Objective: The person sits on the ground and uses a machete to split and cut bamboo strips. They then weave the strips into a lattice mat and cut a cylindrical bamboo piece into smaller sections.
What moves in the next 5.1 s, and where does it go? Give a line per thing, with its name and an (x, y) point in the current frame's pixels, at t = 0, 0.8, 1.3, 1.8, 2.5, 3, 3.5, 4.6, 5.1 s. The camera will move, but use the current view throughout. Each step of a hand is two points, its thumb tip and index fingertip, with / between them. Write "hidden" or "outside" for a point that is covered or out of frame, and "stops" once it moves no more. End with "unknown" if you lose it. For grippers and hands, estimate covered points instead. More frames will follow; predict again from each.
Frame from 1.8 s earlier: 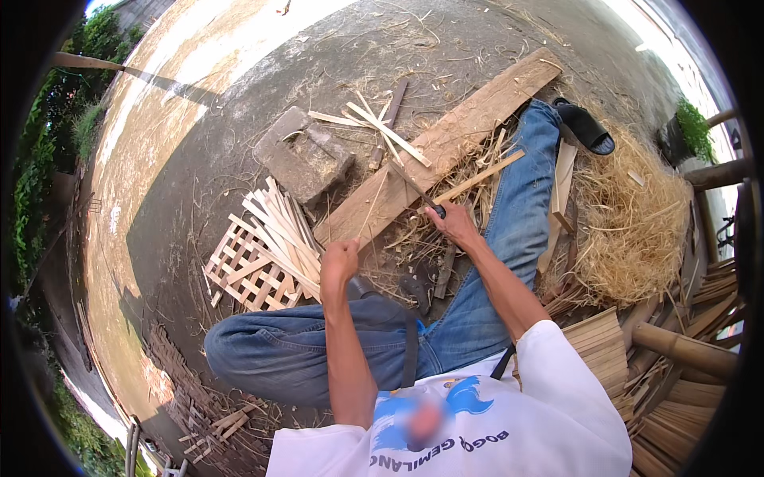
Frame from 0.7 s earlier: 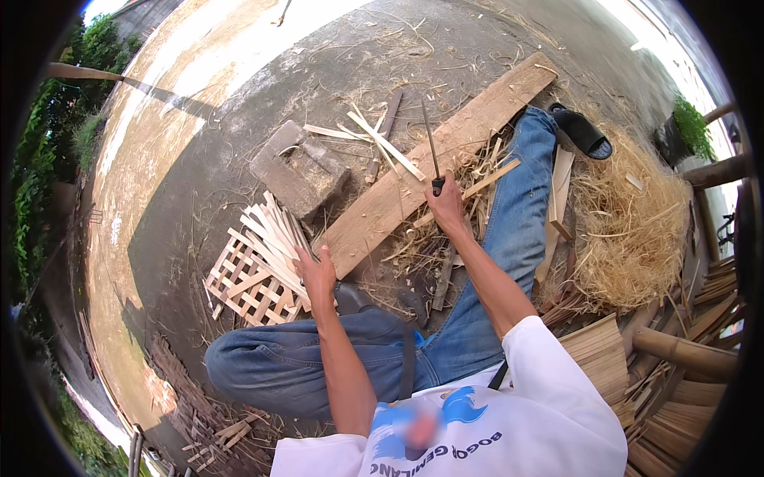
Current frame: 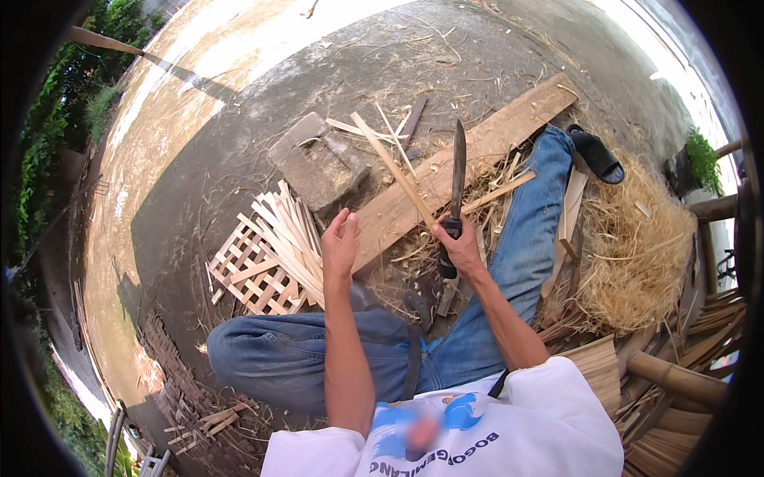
machete with black handle: (456, 200) (418, 230) (391, 235) (423, 229) (425, 227) (426, 232) (422, 231) (415, 230) (416, 228)
flat tan bamboo strip: (395, 171) (356, 203) (354, 204) (351, 199) (365, 189) (358, 187) stops
left hand: (352, 214)/(343, 212) (322, 199)/(320, 185) (317, 197)/(303, 184) (319, 190)/(308, 175) (347, 182)/(346, 174) (338, 182)/(338, 177) (333, 181)/(333, 171) (331, 182)/(336, 177) (332, 182)/(339, 177)
right hand: (434, 227)/(439, 224) (410, 260)/(423, 254) (395, 256)/(400, 255) (421, 247)/(425, 254) (425, 248)/(428, 257) (418, 252)/(420, 261) (421, 248)/(423, 255) (415, 243)/(422, 251) (417, 243)/(423, 247)

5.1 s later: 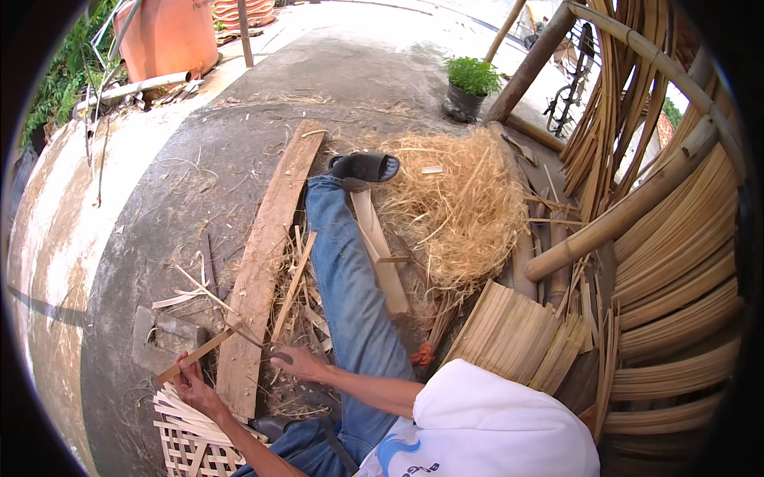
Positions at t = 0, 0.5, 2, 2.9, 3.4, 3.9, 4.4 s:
machete with black handle: (265, 348) (264, 347) (246, 358) (269, 293) (275, 289) (282, 276) (275, 390)
flat tan bamboo strip: (195, 355) (194, 357) (202, 326) (257, 376) (283, 389) (283, 387) (238, 362)
left hand: (179, 364)/(181, 355) (175, 367)/(178, 358) (228, 365)/(232, 358) (279, 431)/(278, 419) (302, 447)/(299, 434) (301, 446)/(294, 434) (270, 409)/(263, 402)
right hand: (273, 359)/(283, 357) (272, 359)/(284, 365) (267, 360)/(275, 350) (285, 316)/(295, 316) (287, 315)/(297, 313) (290, 304)/(305, 308) (295, 379)/(299, 366)

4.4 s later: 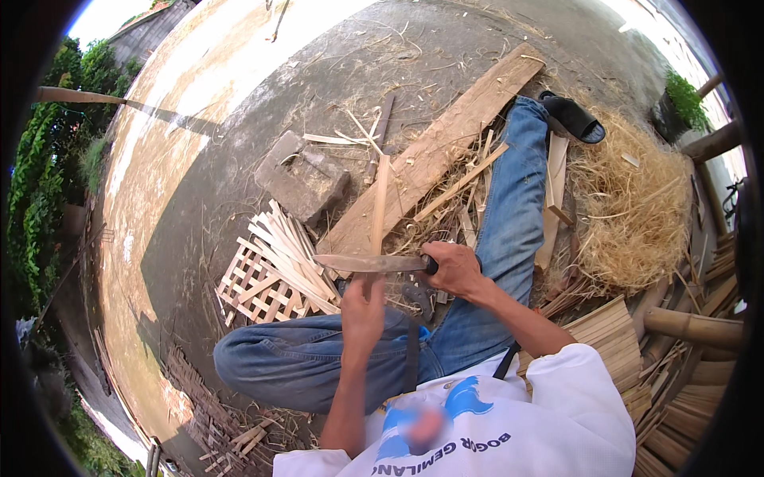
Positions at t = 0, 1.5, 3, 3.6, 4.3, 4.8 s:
machete with black handle: (394, 264) (421, 206) (352, 250) (379, 237) (367, 242) (393, 237)
flat tan bamboo strip: (378, 217) (319, 202) (318, 211) stops
left hand: (380, 278)/(376, 268) (357, 246)/(354, 238) (283, 216)/(273, 206) (282, 219)/(273, 210) (290, 211)/(274, 204) (283, 210)/(280, 210)
right hand: (420, 264)/(431, 255) (416, 237)/(422, 245) (364, 267)/(377, 269) (384, 258)/(394, 267) (372, 259)/(383, 270) (389, 244)/(398, 259)

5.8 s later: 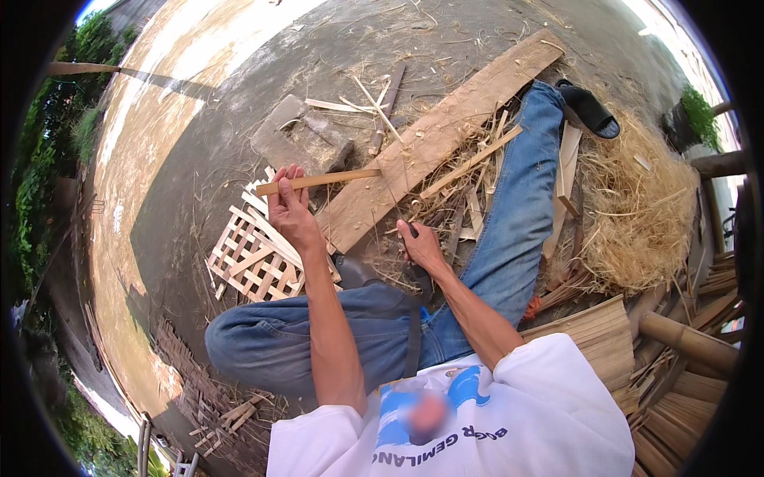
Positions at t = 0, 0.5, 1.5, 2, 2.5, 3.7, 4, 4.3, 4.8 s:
machete with black handle: (402, 215) (403, 215) (443, 173) (415, 210) (422, 213) (431, 221) (436, 225) (437, 217) (491, 168)
narrow bamboo strip, yellow with dark back: (472, 162) (472, 162) (451, 167) (367, 196) (359, 189) (370, 197) (370, 194) (364, 193) (428, 103)
left hand: (283, 180)/(285, 169) (271, 181)/(274, 167) (367, 189)/(364, 186) (359, 181)/(369, 176) (358, 181)/(356, 184) (375, 190)/(369, 184) (370, 183)/(370, 180) (358, 184)/(358, 177) (352, 176)/(347, 161)
right hand: (397, 222)/(402, 238) (400, 221)/(405, 240) (419, 203)/(437, 196) (401, 251)/(407, 240) (403, 250)/(415, 243) (407, 257)/(417, 250) (412, 257)/(422, 250) (417, 250)/(426, 245) (450, 180)/(459, 180)

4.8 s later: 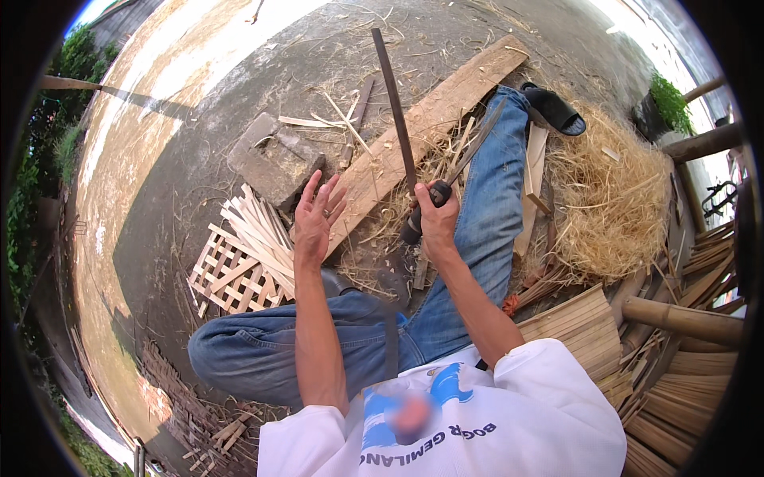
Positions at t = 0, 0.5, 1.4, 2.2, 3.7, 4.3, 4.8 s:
machete with black handle: (457, 172) (430, 233) (505, 190) (462, 215) (383, 173) (374, 231) (353, 218)
narrow bamboo strip, yellow with dark back: (396, 114) (424, 107) stops
long dark brown bamboo slat: (357, 123) (357, 123) (357, 123) (361, 117) (356, 172) (275, 189) (289, 190)
left hand: (324, 187)/(319, 173) (347, 205)/(346, 203) (431, 280)/(418, 278) (350, 161)/(347, 157) (323, 126)/(325, 120) (237, 181)/(236, 174) (245, 180)/(252, 184)
right hand: (418, 186)/(427, 186) (406, 244)/(406, 249) (471, 206)/(475, 210) (438, 231)/(445, 235) (374, 216)/(383, 204) (373, 252)/(384, 253) (360, 239)/(373, 240)

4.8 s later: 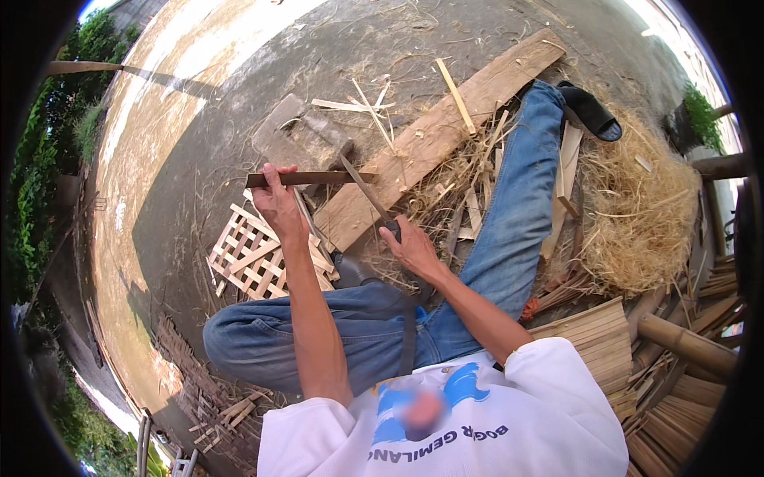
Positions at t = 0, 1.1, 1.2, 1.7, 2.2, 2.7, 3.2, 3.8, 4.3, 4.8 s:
machete with black handle: (377, 206) (404, 215) stops
long dark brown bamboo slat: (313, 179) (318, 199) (323, 208) (418, 164) (365, 178) (347, 196) (350, 206) (369, 194) (413, 186) (426, 201)
short dark bamboo slat: (451, 236) (451, 236) (451, 236) (451, 236) (451, 236) (453, 232) (454, 229) (436, 270) (438, 177) (443, 172)
left hand: (267, 166)/(274, 170) (262, 179)/(270, 183) (272, 177)/(282, 180) (309, 227)/(311, 226) (374, 185)/(379, 188) (360, 199)/(357, 203) (363, 199)/(364, 201) (382, 192)/(386, 191) (423, 195)/(428, 186) (430, 201)/(442, 194)
right hand: (384, 230)/(397, 230) (396, 223)/(415, 187) (393, 225)/(404, 190) (432, 204)/(437, 221) (396, 229)/(408, 235) (454, 216)/(464, 214) (462, 197)/(469, 198) (435, 235)/(429, 236) (444, 143)/(449, 133) (455, 138)/(456, 127)

